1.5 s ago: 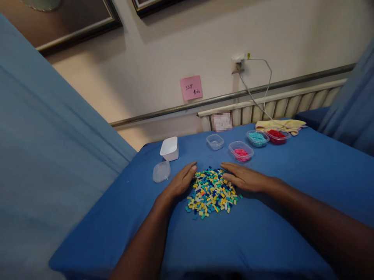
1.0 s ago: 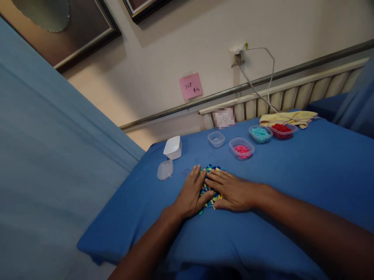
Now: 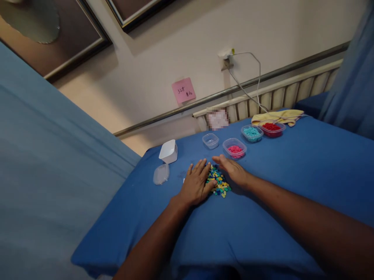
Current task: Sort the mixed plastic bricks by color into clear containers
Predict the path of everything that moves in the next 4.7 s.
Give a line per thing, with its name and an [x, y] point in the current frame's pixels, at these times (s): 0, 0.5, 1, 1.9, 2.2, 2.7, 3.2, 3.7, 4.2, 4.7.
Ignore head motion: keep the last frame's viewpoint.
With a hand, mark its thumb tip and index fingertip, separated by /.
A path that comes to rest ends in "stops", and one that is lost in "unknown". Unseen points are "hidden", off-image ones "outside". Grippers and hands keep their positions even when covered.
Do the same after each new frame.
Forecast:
pile of mixed plastic bricks: [213, 180] [203, 179] [204, 177] [208, 184] [204, 183] stops
clear container of pink bricks: [234, 149] [234, 149] [234, 149] [234, 149] [234, 149] [234, 149] [234, 149] [232, 146] [231, 140] [234, 141]
left hand: [218, 183]/[213, 165] [231, 197]/[225, 176] [222, 181]/[219, 167] [218, 173]/[210, 162] [200, 162]/[199, 156] [187, 162]/[192, 168] [190, 164]/[194, 164] [192, 163]/[198, 162] [192, 163]/[198, 168] [191, 163]/[199, 167]
right hand: [220, 154]/[209, 157] [218, 159]/[210, 160] [219, 157]/[211, 159] [224, 162]/[213, 156] [224, 158]/[214, 158] [214, 185]/[210, 182] [233, 154]/[230, 150] [236, 151]/[236, 150] [229, 145]/[229, 142] [213, 148]/[212, 146]

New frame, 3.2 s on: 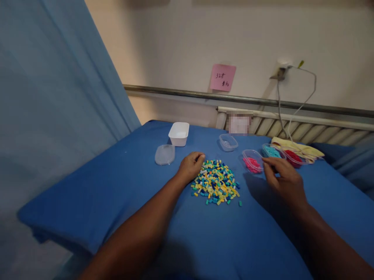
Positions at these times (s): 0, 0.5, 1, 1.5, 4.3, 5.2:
clear container of pink bricks: [254, 162] [253, 157] [253, 150] [257, 151] stops
clear rectangular plastic container: [228, 142] [228, 142] [228, 142] [227, 143] [267, 174] [267, 174]
right hand: [264, 166]/[260, 161] [257, 163]/[254, 162] [250, 154]/[249, 151] [229, 150]/[227, 147] [278, 213]/[272, 213] [227, 183]/[222, 182]

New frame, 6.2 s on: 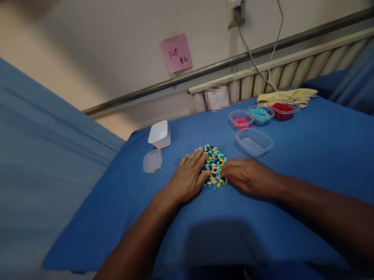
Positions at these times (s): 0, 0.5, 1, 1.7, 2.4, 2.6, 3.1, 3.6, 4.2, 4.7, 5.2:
pile of mixed plastic bricks: [210, 166] [204, 166] [198, 172] [198, 172] [206, 174] [204, 175] [201, 171] [203, 173] [206, 167] [206, 174] [205, 171]
left hand: [211, 174]/[210, 155] [213, 169]/[211, 154] [209, 169]/[208, 154] [210, 167]/[206, 153] [211, 163]/[207, 151] [207, 161]/[203, 150] [198, 159]/[195, 149] [205, 173]/[205, 156] [204, 170]/[202, 155] [211, 174]/[208, 157] [219, 186]/[214, 160]
right hand: [225, 178]/[219, 181] [220, 195]/[210, 168] [225, 203]/[208, 176] [228, 237]/[202, 201] [219, 178]/[212, 159] [219, 178]/[209, 159] [216, 204]/[200, 182] [220, 203]/[204, 180] [215, 233]/[196, 197] [219, 194]/[209, 169] [229, 193]/[213, 167]

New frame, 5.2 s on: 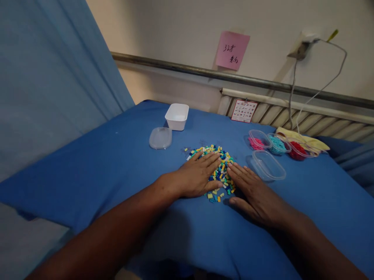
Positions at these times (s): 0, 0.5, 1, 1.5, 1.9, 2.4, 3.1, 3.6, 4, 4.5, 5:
few dark blue bricks: hidden hidden hidden hidden hidden [225, 176] [264, 160] [265, 166] stops
left hand: [225, 189]/[224, 163] [227, 187]/[228, 160] [199, 139]/[197, 148] [198, 139]/[195, 149] [200, 139]/[197, 149] [199, 139]/[198, 145] [218, 168]/[221, 169] [214, 176]/[213, 178] [220, 177]/[216, 179] [212, 176]/[213, 177] [215, 178]/[213, 180]
right hand: [229, 200]/[225, 170] [245, 179]/[235, 170] [240, 176]/[234, 175] [236, 182]/[229, 181] [230, 188]/[223, 188] [232, 185]/[221, 181] [266, 160]/[264, 155] [227, 186]/[220, 185] [226, 176]/[220, 176] [224, 176]/[218, 175] [222, 177]/[222, 181]

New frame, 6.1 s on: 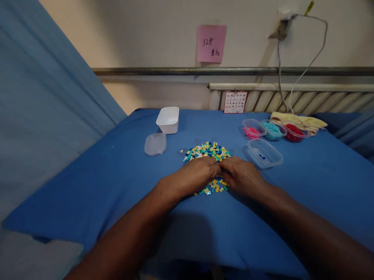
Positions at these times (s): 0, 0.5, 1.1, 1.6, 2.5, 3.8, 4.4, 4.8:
small bunch of dark blue bricks: hidden hidden [221, 165] [221, 161] [265, 147] [256, 156] stops
left hand: [216, 175]/[213, 181] [208, 170]/[206, 171] [219, 166]/[220, 168] [223, 156]/[221, 160] [209, 158]/[212, 156] [198, 171]/[202, 174] [197, 177]/[208, 179] [202, 177]/[207, 182]
right hand: [222, 172]/[220, 174] [222, 174]/[223, 177] [224, 168]/[220, 164] [223, 165]/[219, 162] [265, 148]/[261, 142] [213, 176]/[210, 181] [225, 179]/[219, 182] [223, 177]/[223, 181]

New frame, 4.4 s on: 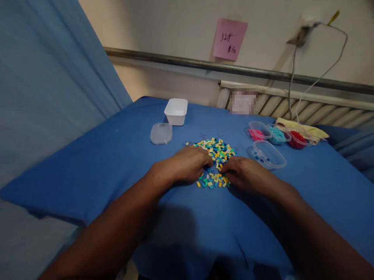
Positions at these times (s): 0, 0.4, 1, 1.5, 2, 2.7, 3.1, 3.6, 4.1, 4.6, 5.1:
small bunch of dark blue bricks: hidden hidden hidden hidden hidden [221, 157] [237, 144] [257, 154] stops
left hand: [201, 168]/[212, 172] [207, 169]/[211, 174] [214, 169]/[211, 173] [211, 168]/[209, 172] [211, 172]/[209, 175] [221, 154]/[229, 154] [215, 146]/[222, 145] [210, 166]/[217, 170] [216, 171]/[213, 175] [215, 167]/[220, 152] [210, 149]/[211, 138]
right hand: [228, 174]/[222, 176] [226, 172]/[226, 176] [229, 164]/[226, 167] [225, 170]/[222, 171] [226, 168]/[220, 167] [220, 160]/[217, 151] [240, 146]/[239, 140] [267, 149]/[261, 144] [265, 179]/[257, 183] [233, 161]/[230, 150] [202, 159]/[208, 140]

